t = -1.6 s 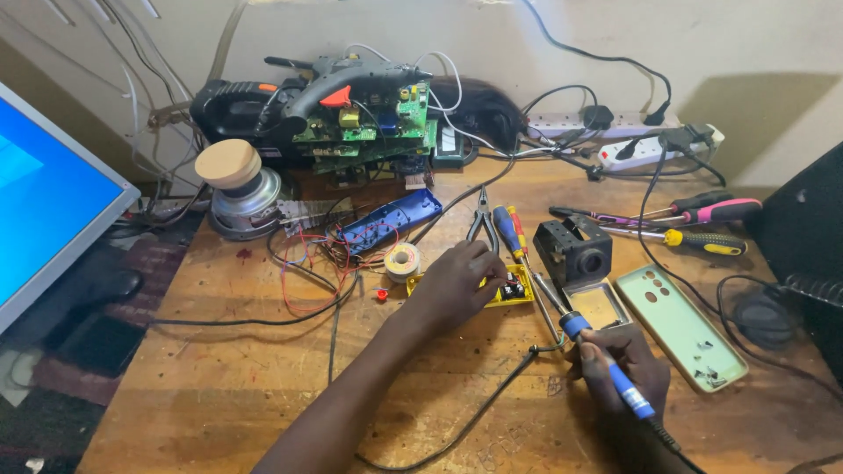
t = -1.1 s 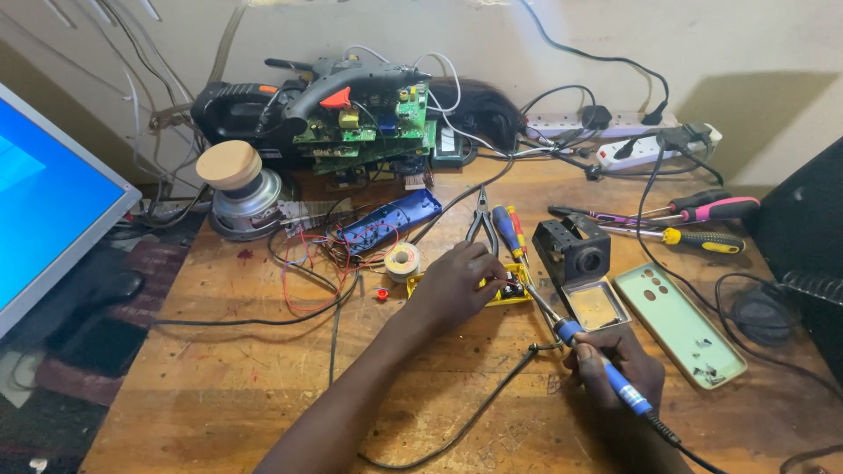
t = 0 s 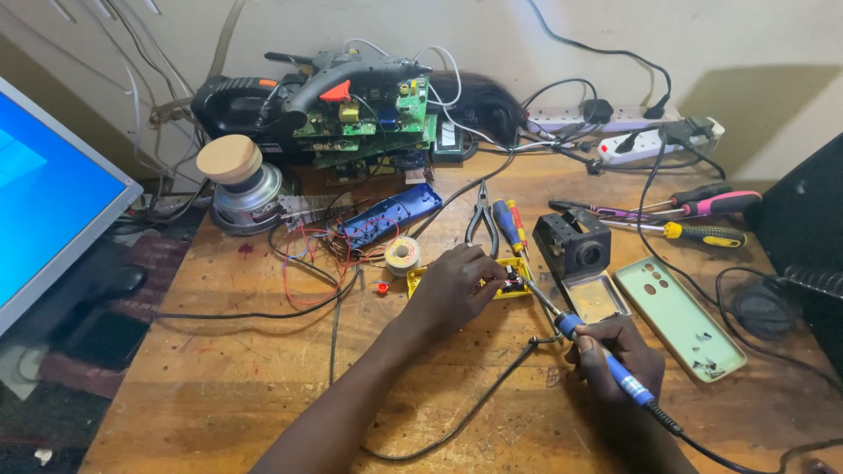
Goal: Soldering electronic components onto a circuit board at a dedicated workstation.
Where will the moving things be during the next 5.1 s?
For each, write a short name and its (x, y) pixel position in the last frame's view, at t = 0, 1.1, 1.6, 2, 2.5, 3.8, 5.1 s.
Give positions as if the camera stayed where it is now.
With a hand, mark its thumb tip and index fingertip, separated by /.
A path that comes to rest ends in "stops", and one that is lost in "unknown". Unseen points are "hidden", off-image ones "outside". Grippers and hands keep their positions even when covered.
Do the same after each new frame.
right hand: (584, 338)/(578, 340) (579, 340)/(576, 341) (578, 347)/(574, 356) (574, 350)/(568, 357) (574, 349)/(568, 358) (576, 348)/(569, 355) (571, 346)/(567, 349)

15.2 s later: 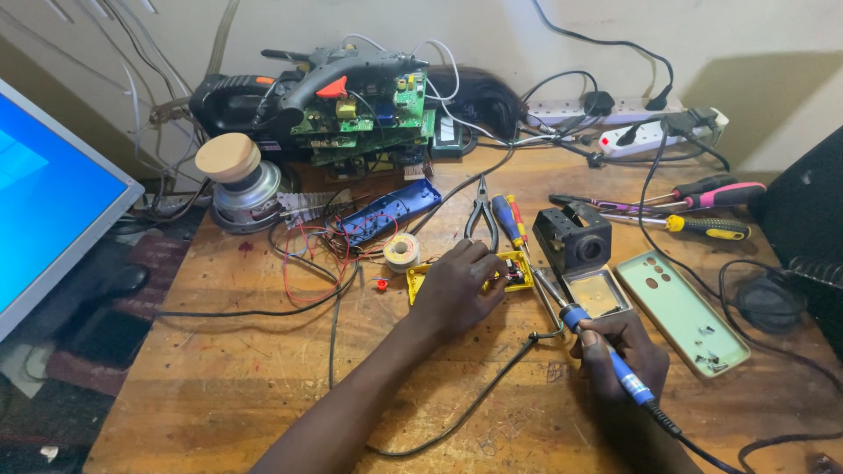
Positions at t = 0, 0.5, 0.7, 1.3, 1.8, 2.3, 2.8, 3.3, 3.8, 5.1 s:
blue soldering iron: (593, 338) (590, 342) (591, 341) (652, 324) (654, 329) (583, 340) stops
right hand: (589, 331)/(585, 332) (583, 338)/(578, 340) (585, 338)/(580, 339) (665, 321)/(659, 319) (661, 326)/(656, 324) (576, 342)/(574, 351) (576, 340)/(574, 345) stops

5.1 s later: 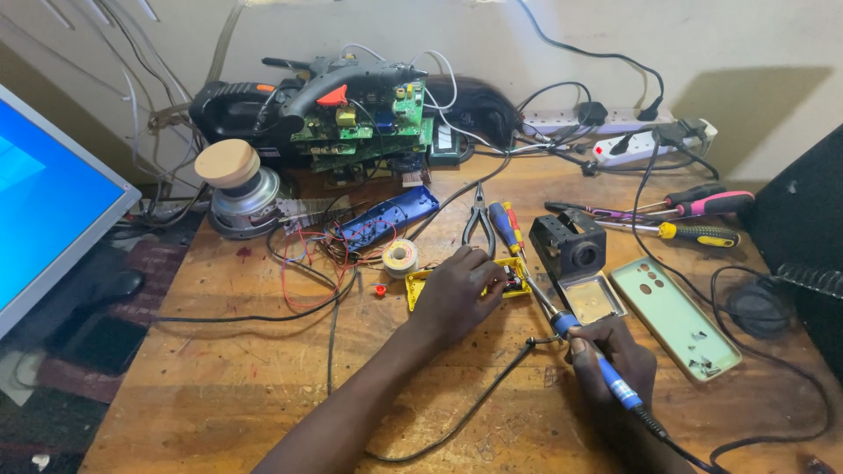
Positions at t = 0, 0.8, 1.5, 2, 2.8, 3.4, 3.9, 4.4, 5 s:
blue soldering iron: (582, 344) (584, 339) (615, 350) (614, 346) (617, 344) (609, 347) (603, 357) (610, 354) (636, 326)
left hand: (501, 283)/(500, 281) (490, 267)/(490, 268) (498, 280)/(493, 279) (500, 280)/(494, 278) (507, 291)/(503, 286) stops
right hand: (578, 342)/(576, 349) (580, 335)/(572, 340) (619, 343)/(609, 345) (615, 336)/(605, 340) (618, 333)/(608, 337) (611, 338)/(600, 343) (601, 353)/(594, 352) (608, 347)/(601, 349) (636, 323)/(641, 317)

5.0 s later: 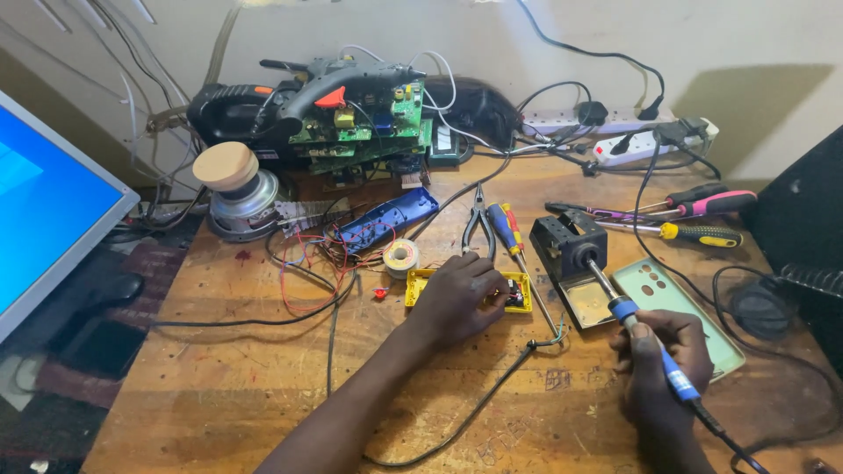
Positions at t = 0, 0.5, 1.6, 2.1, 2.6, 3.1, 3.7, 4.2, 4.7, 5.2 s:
blue soldering iron: (637, 329) (615, 288) (609, 291) (609, 291) (609, 291) (609, 291) (609, 291) (609, 291) (609, 291) (615, 290)
left hand: (504, 295)/(503, 293) (504, 294)/(501, 293) (506, 296)/(504, 292) (504, 295)/(503, 291) (505, 294)/(502, 292) (505, 294)/(503, 293) (507, 295)/(504, 292) (506, 296)/(504, 293) (508, 298)/(504, 290) (484, 319)/(496, 273)
right hand: (637, 327)/(642, 320) (615, 305)/(621, 273) (595, 319)/(562, 334) (596, 320)/(564, 334) (597, 318)/(564, 333) (597, 318)/(563, 332) (598, 318)/(564, 331) (599, 315)/(565, 330) (599, 317)/(565, 331) (615, 307)/(634, 279)

